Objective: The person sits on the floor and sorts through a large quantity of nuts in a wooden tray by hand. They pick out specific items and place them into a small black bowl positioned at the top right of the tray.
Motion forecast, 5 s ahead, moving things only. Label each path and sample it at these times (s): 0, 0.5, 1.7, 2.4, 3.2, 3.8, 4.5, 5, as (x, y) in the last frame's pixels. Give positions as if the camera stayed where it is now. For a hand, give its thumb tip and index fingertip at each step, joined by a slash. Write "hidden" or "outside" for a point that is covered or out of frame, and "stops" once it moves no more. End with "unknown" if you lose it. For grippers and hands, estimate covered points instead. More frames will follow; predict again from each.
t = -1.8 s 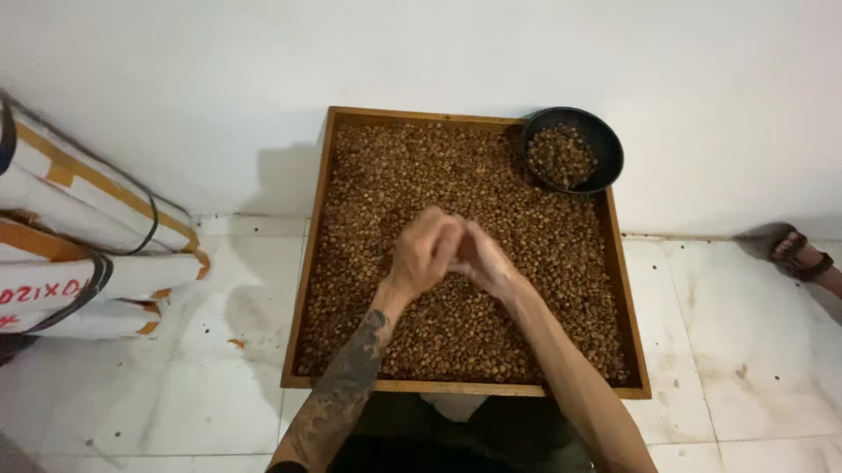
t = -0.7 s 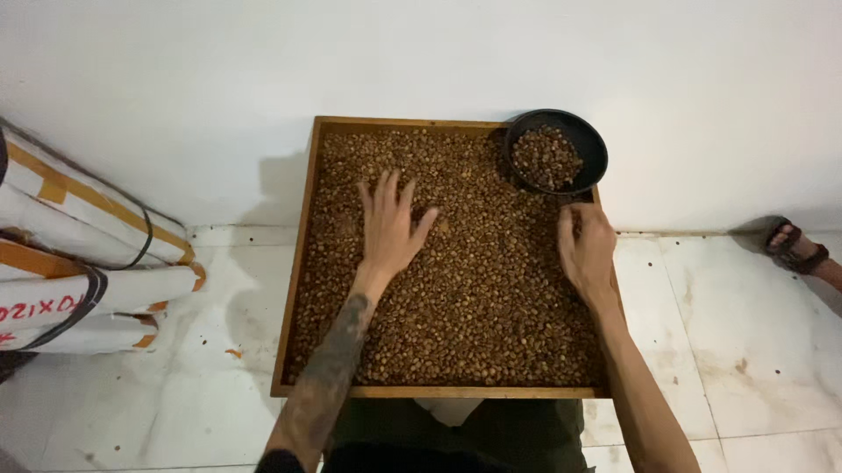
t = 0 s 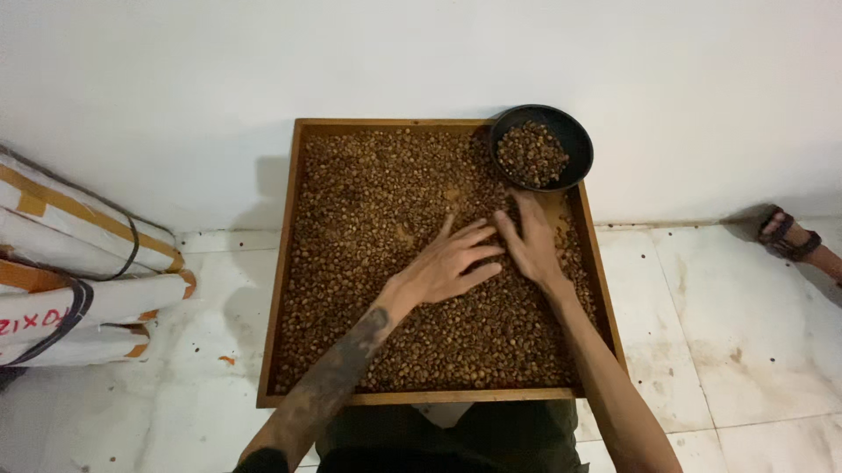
left hand: (503, 268)/(502, 251) (379, 223)/(367, 205) (336, 213)/(341, 207) (361, 219)/(353, 205) (341, 219)/(344, 210) (394, 238)/(398, 230) (404, 302)/(402, 294) (375, 268)/(371, 290)
right hand: (496, 213)/(508, 188) (385, 300)/(381, 262) (396, 185)/(419, 146) (439, 297)/(440, 255) (355, 261)/(361, 216) (459, 277)/(460, 271) (451, 283)/(448, 287) (429, 298)/(425, 293)

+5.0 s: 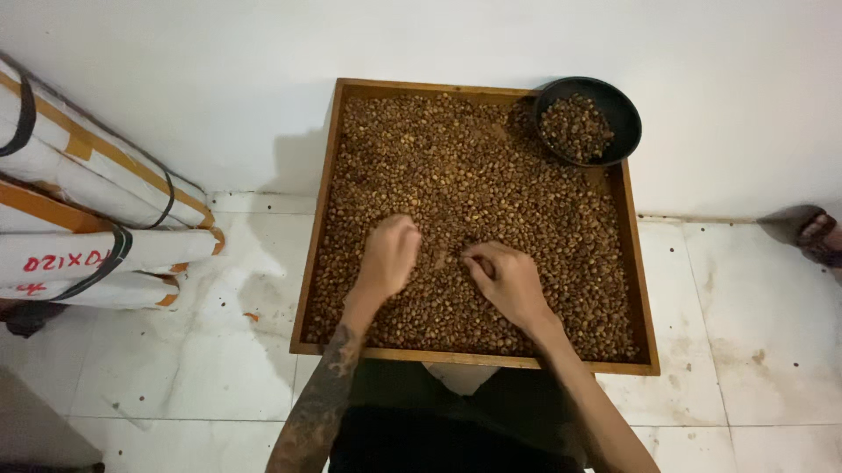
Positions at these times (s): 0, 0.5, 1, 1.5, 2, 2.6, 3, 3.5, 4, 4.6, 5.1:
left hand: (415, 227)/(409, 249) (433, 273)/(432, 268) (439, 257)/(437, 263) (407, 254)/(421, 273) (462, 306)/(464, 297) (458, 307)/(456, 313) (419, 298)/(421, 277) (416, 239)/(401, 227) (484, 222)/(479, 207) (355, 183)/(350, 198) (369, 163)/(382, 186)
right hand: (468, 260)/(464, 255) (459, 249)/(456, 246) (491, 247)/(478, 257) (460, 264)/(449, 270) (477, 314)/(472, 303) (472, 334)/(466, 327) (484, 309)/(479, 304) (464, 284)/(470, 307) (511, 285)/(519, 302) (489, 255)/(497, 279) (463, 232)/(462, 234)

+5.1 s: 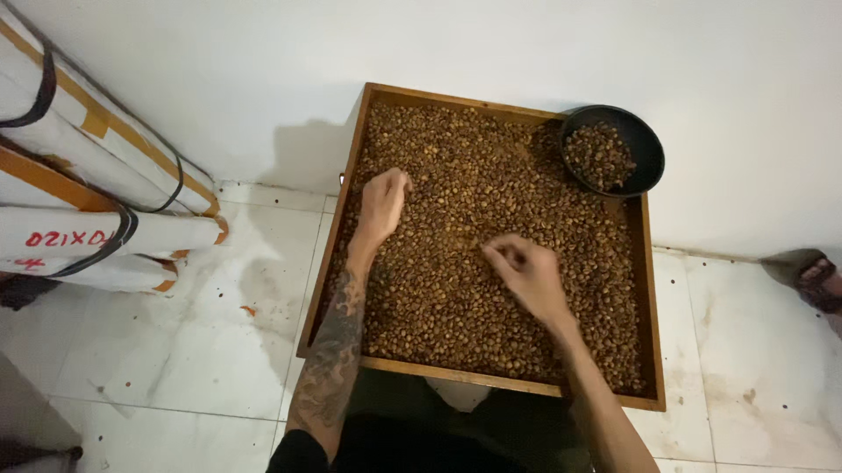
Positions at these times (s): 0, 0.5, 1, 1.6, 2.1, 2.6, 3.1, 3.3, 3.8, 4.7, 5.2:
left hand: (395, 171)/(406, 196) (426, 214)/(423, 204) (379, 165)/(396, 185) (461, 196)/(467, 187) (441, 179)/(436, 169) (425, 172)/(407, 157) (456, 185)/(434, 158) (476, 205)/(468, 175) (450, 191)/(448, 176) (408, 176)/(409, 178) (436, 196)/(435, 193)
right hand: (488, 251)/(486, 252) (449, 211)/(446, 209) (439, 159)/(440, 151) (454, 178)/(452, 199) (623, 92)/(620, 91) (447, 229)/(465, 190) (487, 249)/(497, 209) (544, 234)/(554, 211) (493, 191)/(501, 187) (446, 217)/(456, 204) (479, 263)/(473, 256)

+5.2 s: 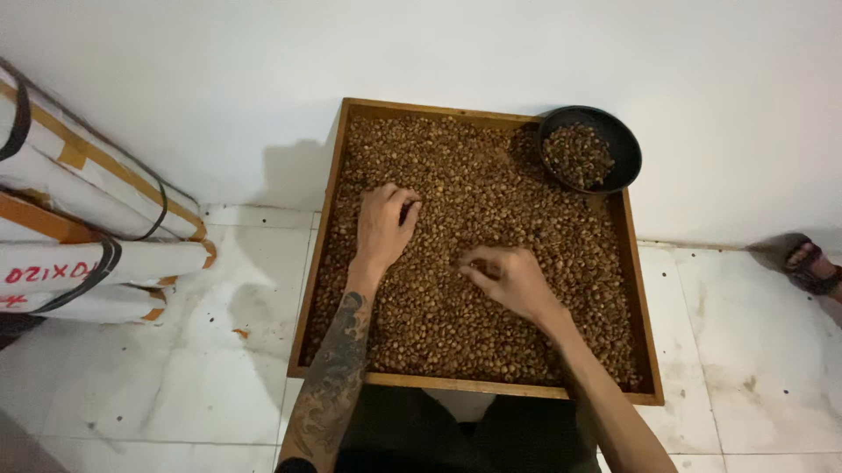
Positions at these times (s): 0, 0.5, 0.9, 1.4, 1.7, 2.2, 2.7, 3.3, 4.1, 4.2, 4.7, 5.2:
left hand: (417, 203)/(416, 200) (414, 207)/(413, 204) (408, 206)/(407, 205) (416, 208)/(411, 199) (408, 194)/(412, 191) (393, 160)/(390, 162) (371, 168)/(386, 188) (396, 181)/(400, 182) (419, 207)/(421, 202) (418, 206)/(421, 202) (417, 205)/(421, 202) (408, 199)/(410, 192)
right hand: (464, 268)/(458, 261) (448, 278)/(455, 277) (439, 265)/(432, 256) (472, 224)/(463, 237) (451, 226)/(445, 237) (481, 216)/(472, 219) (418, 264)/(413, 259) (462, 238)/(455, 246) (437, 317)/(425, 310) (434, 322)/(422, 312) (424, 311)/(428, 314) (410, 347)/(431, 328)

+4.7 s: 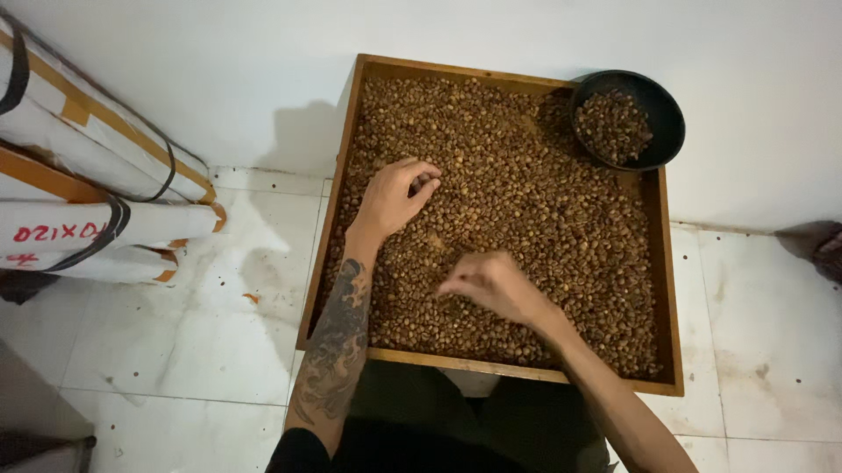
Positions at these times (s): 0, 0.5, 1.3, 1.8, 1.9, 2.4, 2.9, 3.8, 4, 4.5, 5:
left hand: (434, 178)/(439, 175) (425, 170)/(427, 163) (432, 172)/(433, 166) (430, 173)/(431, 168) (431, 174)/(432, 169) (444, 186)/(447, 179) (464, 281)/(463, 275) (440, 230)/(451, 254) (445, 208)/(461, 224) (455, 175)/(451, 180) (455, 176)/(442, 183)
right hand: (438, 292)/(441, 295) (421, 328)/(445, 309) (469, 255)/(471, 242) (487, 241)/(474, 242) (468, 261)/(460, 256) (487, 250)/(477, 254) (532, 238)/(516, 241) (517, 215)/(517, 213) (569, 209)/(554, 208) (539, 202)/(536, 198) (548, 171)/(542, 172)

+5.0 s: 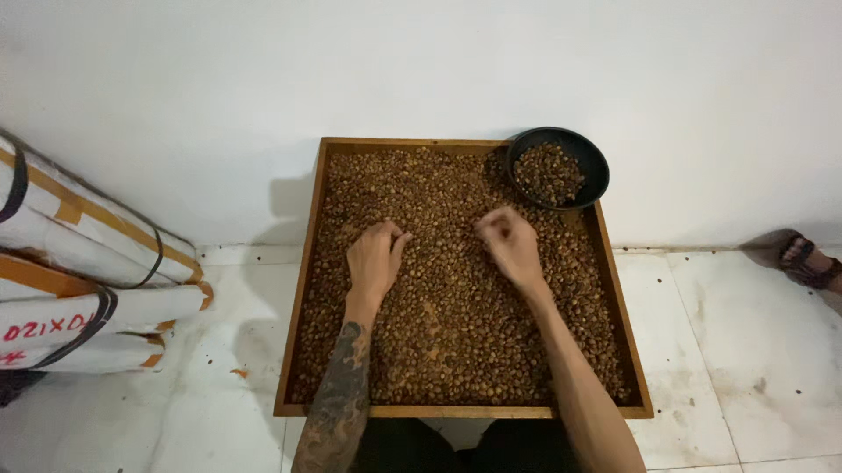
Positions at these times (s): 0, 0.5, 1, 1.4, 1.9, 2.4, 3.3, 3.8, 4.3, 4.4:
left hand: (408, 233)/(398, 240) (442, 247)/(440, 239) (420, 240)/(436, 250) (463, 250)/(457, 250) (424, 231)/(437, 245) (441, 249)/(438, 248) (481, 262)/(473, 259) (478, 293)/(470, 292) (464, 264)/(464, 281) (452, 255)/(456, 279)
right hand: (486, 220)/(482, 221) (472, 250)/(472, 245) (487, 256)/(477, 255) (487, 264)/(485, 252) (516, 242)/(509, 242) (515, 218)/(519, 226) (527, 247)/(522, 254) (498, 298)/(494, 294) stops

